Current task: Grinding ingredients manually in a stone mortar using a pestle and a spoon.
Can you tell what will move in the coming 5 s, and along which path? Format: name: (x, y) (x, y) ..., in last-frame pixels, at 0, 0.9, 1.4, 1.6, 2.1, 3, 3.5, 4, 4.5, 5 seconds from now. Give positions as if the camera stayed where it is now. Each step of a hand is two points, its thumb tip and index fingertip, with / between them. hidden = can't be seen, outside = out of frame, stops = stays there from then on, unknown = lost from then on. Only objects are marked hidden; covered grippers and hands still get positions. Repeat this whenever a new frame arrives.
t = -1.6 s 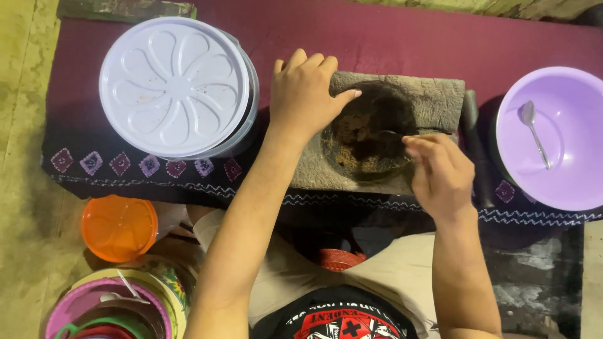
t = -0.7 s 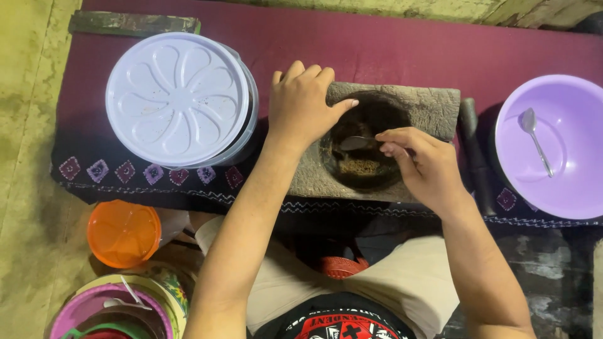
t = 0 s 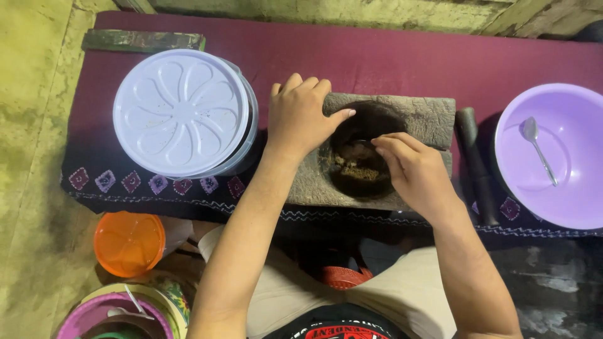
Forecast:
metal spoon: (370, 143) (391, 132) (374, 160) (369, 173) (377, 142) (374, 138) (378, 129) (374, 128) (373, 134) (376, 130)
right hand: (380, 145)/(374, 142) (400, 147)/(391, 135) (392, 172)/(387, 143) (382, 175)/(371, 146) (381, 151)/(376, 146) (383, 145)/(378, 142) (389, 139)/(379, 132) (381, 140)/(375, 134) stops

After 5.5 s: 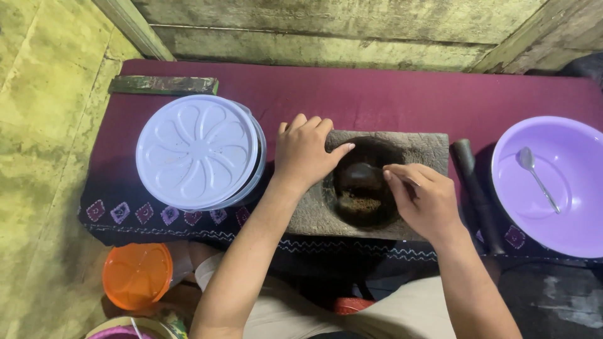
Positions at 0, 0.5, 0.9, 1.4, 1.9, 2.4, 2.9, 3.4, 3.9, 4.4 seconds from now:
metal spoon: (381, 170) (375, 186) (374, 174) (374, 177) (377, 184) (380, 190) (381, 178) (382, 175) (370, 188) (372, 176)
right hand: (386, 174)/(382, 171) (388, 179)/(383, 182) (386, 184)/(379, 184) (383, 186)/(377, 189) (384, 189)/(382, 193) (386, 190)/(388, 196) (387, 184)/(385, 188) (387, 185)/(381, 185) (379, 193)/(375, 194) (387, 187)/(378, 184)

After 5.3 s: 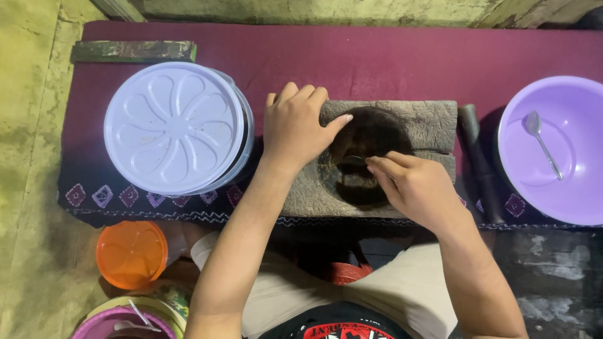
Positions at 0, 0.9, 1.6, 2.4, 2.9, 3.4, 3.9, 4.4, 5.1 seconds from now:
metal spoon: (365, 160) (375, 146) (378, 145) (374, 158) (382, 142) (369, 163) (384, 146) (375, 152) (380, 168)
right hand: (375, 167)/(370, 166) (382, 160)/(373, 157) (390, 157)/(379, 155) (387, 162)/(380, 162) (392, 156)/(382, 153) (381, 168)/(374, 168) (394, 161)/(385, 155) (387, 162)/(380, 158) (385, 166)/(380, 168)

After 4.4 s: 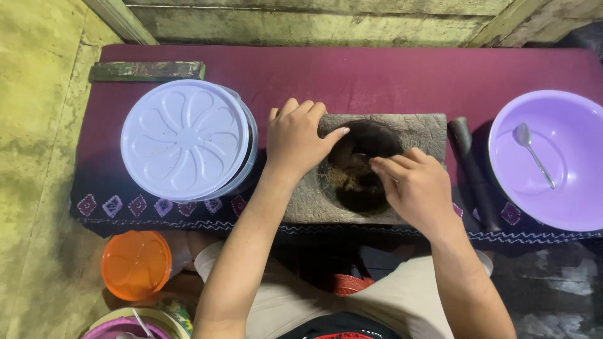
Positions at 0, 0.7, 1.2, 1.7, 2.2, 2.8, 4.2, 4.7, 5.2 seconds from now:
metal spoon: (370, 159) (375, 174) (377, 149) (372, 161) (370, 158) (359, 170) (375, 147) (363, 160) (378, 145)
right hand: (382, 169)/(375, 165) (380, 173)/(375, 174) (389, 162)/(381, 160) (383, 166)/(377, 166) (384, 166)/(375, 162) (373, 173)/(365, 171) (385, 161)/(377, 152) (378, 165)/(369, 164) (386, 158)/(379, 155)

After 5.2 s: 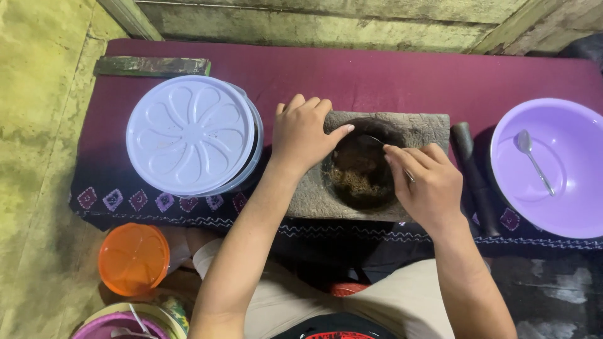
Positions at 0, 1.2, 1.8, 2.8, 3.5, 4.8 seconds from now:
metal spoon: (383, 145) (383, 175) (386, 169) (384, 184) (367, 167) (344, 195)
left hand: (350, 128)/(327, 121) (349, 128)/(327, 121) (349, 129)/(327, 120) (349, 129)/(326, 121) (349, 128)/(327, 121) (354, 114)/(329, 119)
right hand: (391, 159)/(384, 156) (387, 171)/(390, 178) (391, 168)/(391, 175) (386, 176)/(389, 186) (377, 177)/(373, 175) (361, 208)/(362, 214)

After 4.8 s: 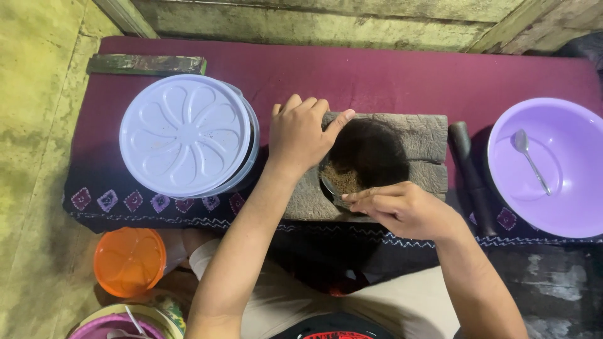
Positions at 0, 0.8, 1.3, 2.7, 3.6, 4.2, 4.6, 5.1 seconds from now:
metal spoon: (341, 197) (355, 172) (353, 170) (365, 182) (363, 162) (374, 166) (372, 148) (355, 160)
right hand: (358, 209)/(359, 216) (368, 182)/(358, 177) (369, 183)/(356, 174) (378, 180)/(370, 182) (377, 170)/(370, 167) (383, 172)/(380, 171) (377, 164)/(368, 162) (370, 172)/(355, 166)

